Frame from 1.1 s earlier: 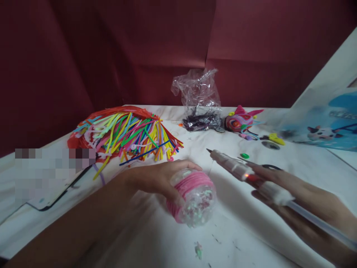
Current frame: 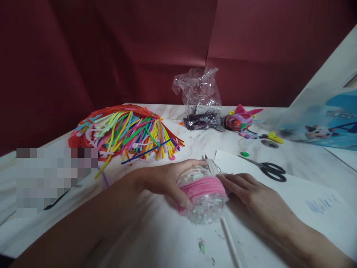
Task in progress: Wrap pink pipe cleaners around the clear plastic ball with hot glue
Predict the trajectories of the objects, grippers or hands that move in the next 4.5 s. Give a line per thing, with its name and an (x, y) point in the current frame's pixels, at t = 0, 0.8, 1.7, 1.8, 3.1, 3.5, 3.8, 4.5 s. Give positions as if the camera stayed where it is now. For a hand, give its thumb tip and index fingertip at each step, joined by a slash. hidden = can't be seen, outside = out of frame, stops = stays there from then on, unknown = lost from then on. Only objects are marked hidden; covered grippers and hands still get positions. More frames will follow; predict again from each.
clear plastic ball with pink pipe cleaner band: (201, 194) (202, 194) (200, 195) (200, 195) (207, 183) (209, 182) stops
white hot glue pen: (216, 173) (213, 213) stops
left hand: (190, 214)/(206, 165) (199, 213)/(199, 159) (199, 209)/(207, 175) (199, 208)/(207, 173) (205, 198)/(196, 153) (213, 202)/(196, 150) (214, 206)/(195, 149) (214, 199)/(198, 148)
right hand: (238, 193)/(218, 178) (215, 210)/(209, 168) (213, 206)/(206, 167) (212, 207)/(206, 167) (220, 204)/(225, 160) (218, 200)/(226, 158) (219, 202)/(227, 160) (215, 202)/(223, 159)

